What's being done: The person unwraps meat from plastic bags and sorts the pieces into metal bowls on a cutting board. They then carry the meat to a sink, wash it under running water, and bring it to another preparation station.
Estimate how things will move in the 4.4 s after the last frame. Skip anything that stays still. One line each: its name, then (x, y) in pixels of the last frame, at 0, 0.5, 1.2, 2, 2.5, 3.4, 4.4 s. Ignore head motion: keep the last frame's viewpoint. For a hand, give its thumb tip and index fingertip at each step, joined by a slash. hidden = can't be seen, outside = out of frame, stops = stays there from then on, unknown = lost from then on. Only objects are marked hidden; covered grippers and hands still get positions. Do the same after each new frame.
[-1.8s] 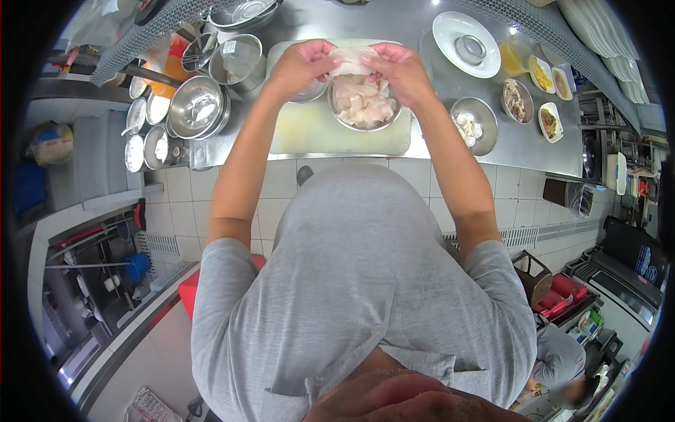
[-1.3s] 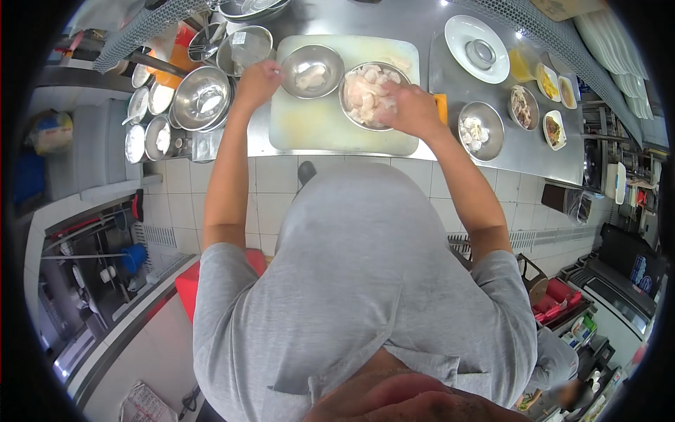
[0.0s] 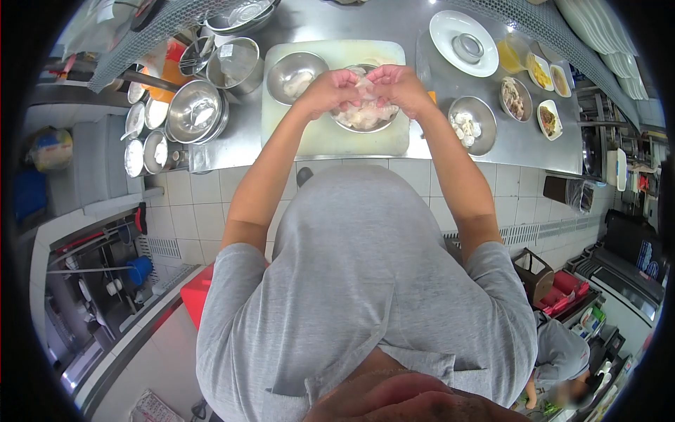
pale raw meat slice: (364, 88) (359, 83) (365, 87) (325, 53) hidden hidden hidden
pale raw meat slice: hidden hidden hidden hidden hidden (357, 77) (323, 63)
left hand: (361, 89)/(362, 89) (358, 84)/(356, 84) (357, 92)/(353, 82) (310, 52)/(307, 43) (329, 94)/(325, 82) (319, 92)/(318, 86) (310, 67)/(314, 58)
right hand: (370, 90)/(368, 81) (368, 85)/(367, 79) (384, 96)/(383, 100) (345, 60)/(348, 60) (367, 110)/(362, 96) (359, 81)/(357, 75) (360, 62)/(355, 57)

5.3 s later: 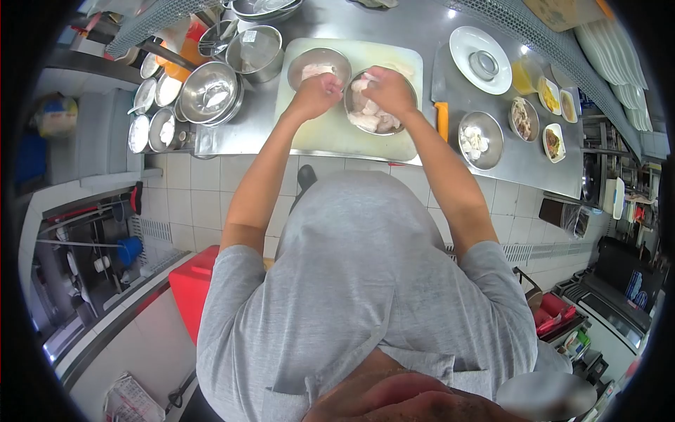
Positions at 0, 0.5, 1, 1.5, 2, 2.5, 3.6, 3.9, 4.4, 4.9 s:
pale raw meat slice: hidden (386, 83) (387, 84) (375, 70) (316, 64) (324, 70) hidden hidden hidden hidden
pale raw meat slice: (403, 70) (403, 70) (403, 70) (403, 70) (403, 70) (406, 68) (416, 61) (325, 97) (125, 193) (92, 190)
left hand: (339, 96)/(340, 86) (351, 103)/(351, 91) (369, 89)/(367, 84) (367, 70)/(368, 69) (308, 59)/(305, 57) (327, 88)/(322, 88) (360, 112)/(356, 115) (273, 136)/(279, 132) (135, 192)/(139, 184) (103, 192)/(104, 190)
right hand: (364, 89)/(365, 81) (386, 90)/(383, 79) (391, 77)/(388, 78) (390, 68)/(388, 70) (394, 83)/(394, 79) (406, 74)/(412, 67) (421, 66)/(421, 61) (330, 91)/(328, 82) (133, 192)/(132, 184) (97, 188)/(97, 184)

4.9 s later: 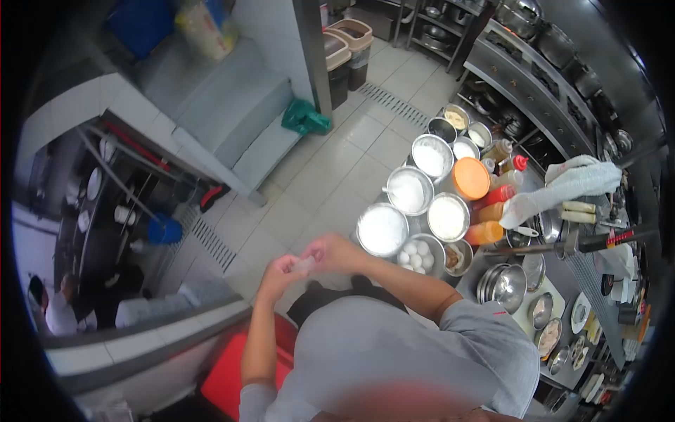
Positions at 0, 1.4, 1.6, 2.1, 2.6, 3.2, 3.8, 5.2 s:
pale raw meat slice: (304, 265) (383, 153) (415, 198) (471, 229) (446, 177) (312, 82) (375, 12) outside
metal bowl with white food slices: (560, 359) (560, 359) (560, 359) (558, 359) (530, 382) (433, 157) (443, 50) outside
left hand: (306, 270)/(305, 267) (382, 149)/(386, 149) (417, 185)/(419, 184) (474, 205)/(473, 216) (434, 134)/(454, 169) (307, 65)/(333, 85) (363, 6)/(381, 16) outside
right hand: (313, 268)/(307, 255) (515, 363)/(516, 363) (539, 364)/(541, 369) (548, 360)/(548, 364) (514, 384)/(511, 391) (419, 192)/(426, 189) (441, 67)/(446, 65) outside

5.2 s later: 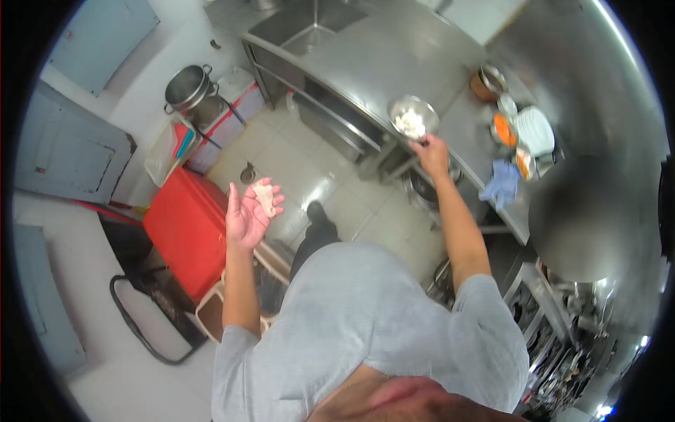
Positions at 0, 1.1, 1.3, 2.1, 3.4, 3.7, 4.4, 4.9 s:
pale raw meat slice: (265, 198) (246, 12) (269, 5) outside hidden (369, 33) stops
metal bowl with white food slices: (413, 118) hidden hidden (372, 9) (368, 1) outside outside outside
left hand: (231, 185)/(269, 180) (234, 6)/(251, 8) outside/(277, 2) outside (351, 11)/(352, 19) (316, 5)/(321, 9) (318, 2)/outside (310, 2)/(315, 3)
right hand: (411, 145)/(421, 143) outside outside outside (379, 34)/(379, 36) (339, 7)/(341, 11) (323, 6)/(333, 3) outside

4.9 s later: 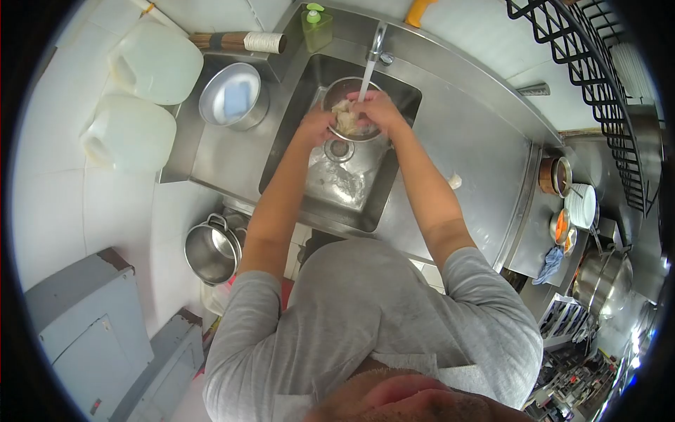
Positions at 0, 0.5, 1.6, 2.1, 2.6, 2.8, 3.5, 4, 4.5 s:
metal bowl with white food slices: (352, 109) (354, 115) (291, 150) (273, 155) (272, 162) (274, 162) (311, 152) (311, 195) (485, 367)
left hand: (338, 119)/(338, 103) (338, 131)/(342, 115) (272, 170)/(271, 151) (265, 180)/(263, 160) (263, 189)/(260, 169) (264, 190)/(261, 169) (299, 148)/(296, 119) (306, 172)/(315, 150) (451, 289)/(460, 278)
right hand: (353, 103)/(351, 96) (355, 93)/(352, 95) (366, 101)/(364, 97) (373, 77)/(378, 75) (387, 50)/(390, 57) (387, 49)/(392, 59) (323, 156)/(325, 128) (343, 186)/(351, 165) (442, 332)/(438, 332)

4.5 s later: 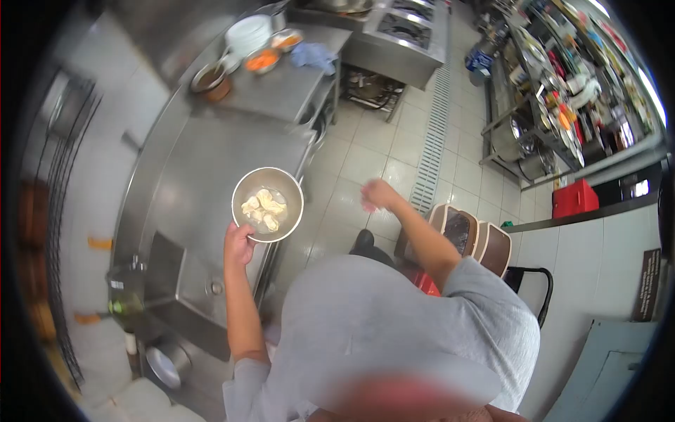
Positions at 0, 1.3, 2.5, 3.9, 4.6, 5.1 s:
pale raw meat slice: hidden (510, 187) (593, 152) (609, 141) (592, 91) hidden
metal bowl with white food slices: (267, 204) (460, 30) (564, 75) hidden hidden hidden
left hand: (253, 226)/(249, 213) (430, 44)/(427, 44) (587, 158)/(586, 158) (599, 141)/(597, 140) (582, 85)/(580, 84) (582, 99)/(579, 96)
right hand: (362, 195)/(363, 200) (509, 190)/(509, 193) (588, 160)/(588, 160) (587, 227)/(587, 228) (602, 141)/(601, 142) (584, 133)/(583, 132)

